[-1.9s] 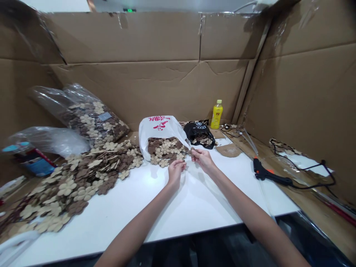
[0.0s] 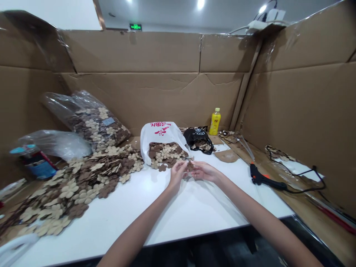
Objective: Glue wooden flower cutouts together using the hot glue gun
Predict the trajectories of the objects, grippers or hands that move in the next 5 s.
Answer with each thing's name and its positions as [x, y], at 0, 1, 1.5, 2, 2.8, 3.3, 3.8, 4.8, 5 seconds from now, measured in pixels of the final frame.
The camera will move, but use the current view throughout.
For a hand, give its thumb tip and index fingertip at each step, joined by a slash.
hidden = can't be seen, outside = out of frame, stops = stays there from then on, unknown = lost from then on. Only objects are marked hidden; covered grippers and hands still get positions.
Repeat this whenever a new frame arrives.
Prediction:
black and orange hot glue gun: [261, 179] [260, 178] [229, 169] [208, 171] [208, 171] [216, 174] [256, 179] hidden hidden
right hand: [191, 162]/[189, 164] [273, 187]/[263, 174] [228, 174]/[227, 173] [209, 179]/[211, 178] [210, 178]/[211, 177] [220, 181]/[216, 178] [266, 185]/[260, 175] unknown

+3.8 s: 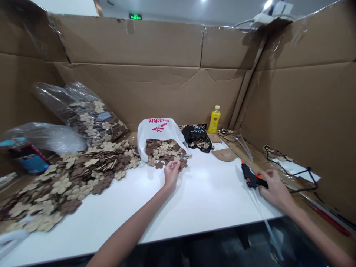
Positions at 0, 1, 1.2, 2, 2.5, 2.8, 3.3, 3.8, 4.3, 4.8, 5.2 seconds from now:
brown flower cutout: [183, 163] [186, 166] [186, 166] [178, 162] [179, 162] [179, 161] [182, 161] [181, 162] [180, 161] [181, 161] [183, 156]

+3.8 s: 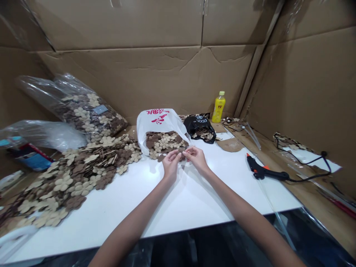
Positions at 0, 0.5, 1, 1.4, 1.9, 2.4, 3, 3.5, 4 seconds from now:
brown flower cutout: [161, 157] [161, 157] [161, 157] [161, 157] [161, 157] [159, 161] [178, 155] [185, 160] [186, 158]
left hand: [182, 154]/[178, 151] [181, 154]/[178, 152] [182, 154]/[179, 151] [179, 156]/[178, 155] [189, 165]/[188, 163] [189, 167]/[187, 168] [187, 161]/[186, 159] [185, 157]/[183, 157] [184, 157]/[183, 156]
right hand: [183, 152]/[186, 153] [191, 149]/[191, 148] [182, 153]/[180, 152] [183, 147]/[184, 148] [136, 142]/[134, 143] [154, 169]/[156, 167] [177, 155]/[177, 152] [212, 157]/[206, 150] [269, 178]/[262, 169]

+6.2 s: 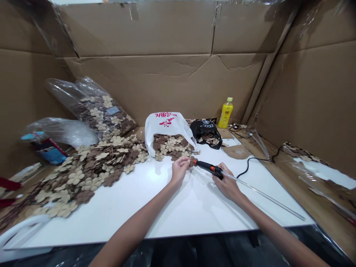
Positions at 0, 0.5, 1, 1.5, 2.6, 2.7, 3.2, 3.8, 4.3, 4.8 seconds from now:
black and orange hot glue gun: [212, 169] [212, 169] [238, 170] [259, 174] [262, 177] stops
brown flower cutout: [191, 162] [191, 161] [189, 158] [189, 158] [187, 159] [188, 159] [189, 159] [191, 159] [195, 150] hidden
left hand: [192, 160]/[190, 160] [192, 160]/[190, 160] [187, 157]/[186, 157] [188, 157]/[186, 157] [186, 158]/[185, 157] [185, 157]/[184, 157] [187, 157]/[186, 157] [191, 159]/[187, 157] [183, 157]/[183, 156] [190, 165]/[188, 161]
right hand: [216, 176]/[217, 177] [216, 176]/[218, 177] [245, 176]/[240, 167] [274, 177]/[266, 169] [195, 156]/[196, 153] [193, 159]/[195, 156] [192, 160]/[196, 159] [191, 158]/[194, 156] [196, 149]/[194, 153] [129, 136]/[130, 131]

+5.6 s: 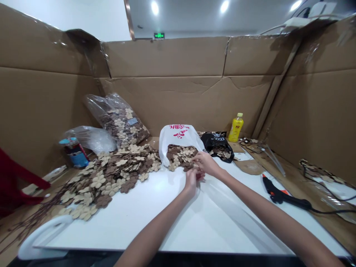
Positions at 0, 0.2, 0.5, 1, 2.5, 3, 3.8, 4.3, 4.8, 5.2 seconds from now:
black and orange hot glue gun: [279, 196] [279, 196] [279, 196] [277, 192] [227, 179] [243, 182] [279, 196] stops
brown flower cutout: [196, 164] [201, 173] [205, 172] [207, 172] [204, 170] stops
right hand: [197, 162]/[191, 163] [209, 175]/[202, 174] [250, 180]/[238, 177] [303, 206]/[286, 190] [228, 187]/[231, 189] [247, 191]/[241, 182] [239, 163]/[233, 161] [222, 155]/[220, 154] [208, 170]/[206, 166] [206, 170]/[208, 168]

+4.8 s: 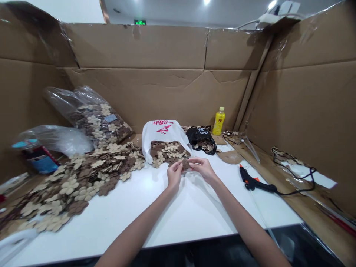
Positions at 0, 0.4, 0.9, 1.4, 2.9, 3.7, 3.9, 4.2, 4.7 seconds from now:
left hand: [184, 164]/[183, 162] [185, 164]/[185, 162] [184, 163]/[184, 163] [188, 164]/[184, 163] [190, 171]/[195, 177] [185, 164]/[186, 166] [186, 164]/[187, 166] [188, 165]/[188, 166] [189, 165]/[189, 165]
right hand: [190, 165]/[188, 161] [189, 165]/[191, 163] [189, 163]/[191, 163] [189, 163]/[190, 160] [177, 162]/[172, 162] [198, 174]/[191, 174] [241, 168]/[228, 166] [267, 185]/[250, 170] [264, 186]/[254, 174]

